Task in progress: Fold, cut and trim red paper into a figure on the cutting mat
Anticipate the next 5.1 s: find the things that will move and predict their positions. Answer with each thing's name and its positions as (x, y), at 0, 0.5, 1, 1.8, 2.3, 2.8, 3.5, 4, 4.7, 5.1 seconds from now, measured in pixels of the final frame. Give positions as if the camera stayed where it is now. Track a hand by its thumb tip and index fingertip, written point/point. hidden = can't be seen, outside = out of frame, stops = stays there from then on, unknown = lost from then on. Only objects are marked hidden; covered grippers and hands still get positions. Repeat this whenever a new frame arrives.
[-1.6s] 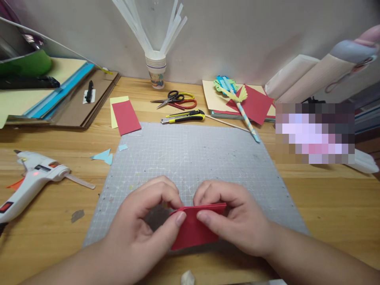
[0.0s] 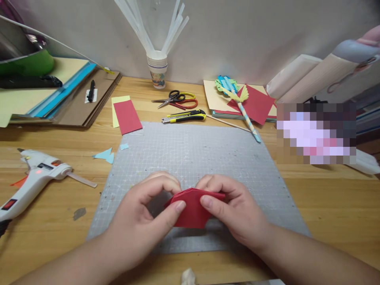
folded red paper square: (193, 208) (190, 216) (176, 228) (182, 188) (178, 187) (182, 187) (180, 181) (186, 180) (193, 210) (191, 216)
left hand: (184, 200)/(181, 204) (186, 220)/(199, 222) (191, 203)/(183, 201) (187, 192)/(188, 195) (188, 191)/(185, 181) (197, 198)/(202, 202) (191, 191)/(190, 192) (184, 187)/(183, 189) (187, 218)/(195, 223) (184, 226)/(199, 236)
right hand: (201, 199)/(211, 210) (204, 227)/(202, 226) (193, 217)/(217, 235) (201, 186)/(206, 207) (191, 192)/(191, 201) (196, 190)/(199, 202) (194, 189)/(204, 204) (203, 180)/(203, 193) (204, 221)/(196, 219) (205, 234)/(194, 232)

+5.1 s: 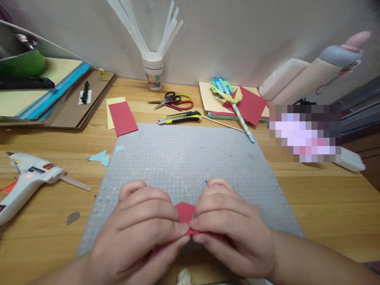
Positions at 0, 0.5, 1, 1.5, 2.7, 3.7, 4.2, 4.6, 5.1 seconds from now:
folded red paper square: (186, 216) (187, 215) (202, 245) (190, 218) (189, 206) (188, 187) (188, 189) (189, 188) (188, 175)
left hand: (180, 227)/(194, 236) (171, 233)/(188, 238) (181, 224)/(169, 234) (178, 199)/(162, 223) (176, 208)/(166, 229) (174, 193)/(163, 214) (170, 192)/(162, 214) (169, 185)/(161, 210) (165, 179)/(164, 188)
right hand: (199, 234)/(189, 232) (202, 230)/(194, 233) (189, 214)/(198, 219) (192, 206)/(186, 209) (195, 200)/(201, 205) (197, 179)/(194, 187) (196, 181)/(195, 189) (196, 179)/(195, 186) (192, 181)/(189, 172)

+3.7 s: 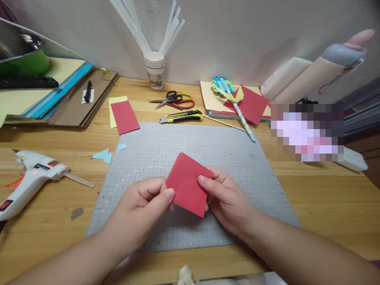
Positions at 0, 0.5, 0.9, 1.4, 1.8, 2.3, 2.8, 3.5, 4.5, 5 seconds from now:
folded red paper square: (189, 184) (189, 186) (190, 185) (189, 173) (193, 208) (192, 209) (191, 205) (186, 202) stops
left hand: (175, 189)/(165, 210) (171, 188)/(164, 210) (170, 182)/(163, 206) (166, 175)/(166, 185) (165, 241)/(184, 225) (170, 245)/(187, 229) (173, 240)/(187, 227) (170, 244)/(184, 229) (173, 253)/(185, 227) (172, 253)/(184, 225)
right hand: (198, 176)/(195, 184) (197, 178)/(196, 186) (197, 176)/(196, 183) (194, 178)/(190, 169) (198, 209)/(199, 176) (205, 229)/(197, 225) (193, 227)/(187, 227) (189, 216)/(191, 226) (191, 213)/(194, 228) (193, 212)/(196, 225)

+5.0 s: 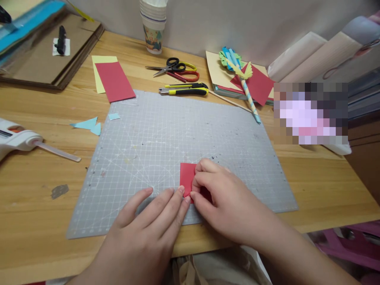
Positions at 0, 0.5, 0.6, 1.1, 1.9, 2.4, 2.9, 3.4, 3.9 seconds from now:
folded red paper square: (189, 179) (196, 182) (197, 181) (196, 181) (197, 182) stops
left hand: (178, 230)/(189, 202) (180, 226)/(190, 201) (181, 227)/(189, 202) (181, 227)/(193, 202) (188, 226)/(194, 200) (185, 223)/(196, 201) (187, 219)/(196, 198) (198, 221)/(200, 201) (187, 213)/(191, 204)
right hand: (197, 190)/(202, 202) (209, 196)/(207, 201) (208, 192)/(208, 202) (207, 189)/(211, 200) (215, 190)/(210, 189) (216, 228)/(200, 215) (215, 226)/(199, 213) (234, 223)/(218, 201) (233, 221)/(218, 197)

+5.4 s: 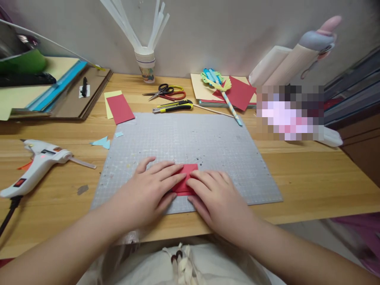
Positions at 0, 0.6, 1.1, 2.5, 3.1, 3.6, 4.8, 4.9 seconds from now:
folded red paper square: (185, 179) (177, 187) (173, 179) (176, 177) (178, 178) stops
left hand: (175, 192)/(188, 177) (167, 200)/(175, 180) (176, 194)/(179, 193) (178, 190)/(176, 197) (177, 187)/(174, 196) (181, 188)/(175, 197) (176, 187)/(173, 195) (176, 188)/(173, 195)
right hand: (192, 193)/(187, 186) (187, 185)/(187, 189) (181, 176)/(180, 178) (202, 200)/(182, 191) (203, 200)/(183, 192) (203, 201)/(182, 192) (204, 213)/(197, 218) (204, 212)/(198, 218)

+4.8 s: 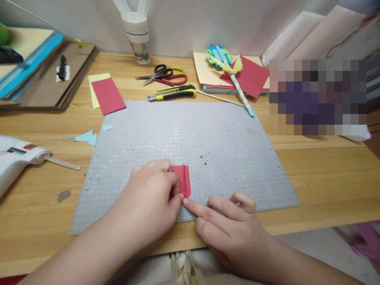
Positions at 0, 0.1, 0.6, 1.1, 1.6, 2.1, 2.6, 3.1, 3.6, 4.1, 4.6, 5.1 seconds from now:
folded red paper square: (180, 180) (180, 181) (176, 183) (176, 184) (176, 183) (174, 184) (172, 185) stops
left hand: (176, 192)/(172, 202) (176, 193)/(172, 202) (174, 191)/(169, 202) (174, 192)/(168, 202) (172, 191)/(169, 201) (175, 193)/(167, 203) (166, 192)/(156, 202) (158, 191)/(154, 204) (161, 220)/(174, 200) (162, 237)/(179, 215) (146, 223)/(158, 203) (169, 224)/(176, 206)
right hand: (210, 223)/(201, 229) (209, 223)/(203, 229) (195, 225)/(192, 230) (209, 222)/(191, 214) (205, 229)/(187, 217) (200, 220)/(182, 204) (199, 221)/(182, 203) (199, 220)/(181, 201) (197, 221)/(180, 205) (196, 222)/(179, 205) (192, 223)/(177, 207) (205, 213)/(193, 200)

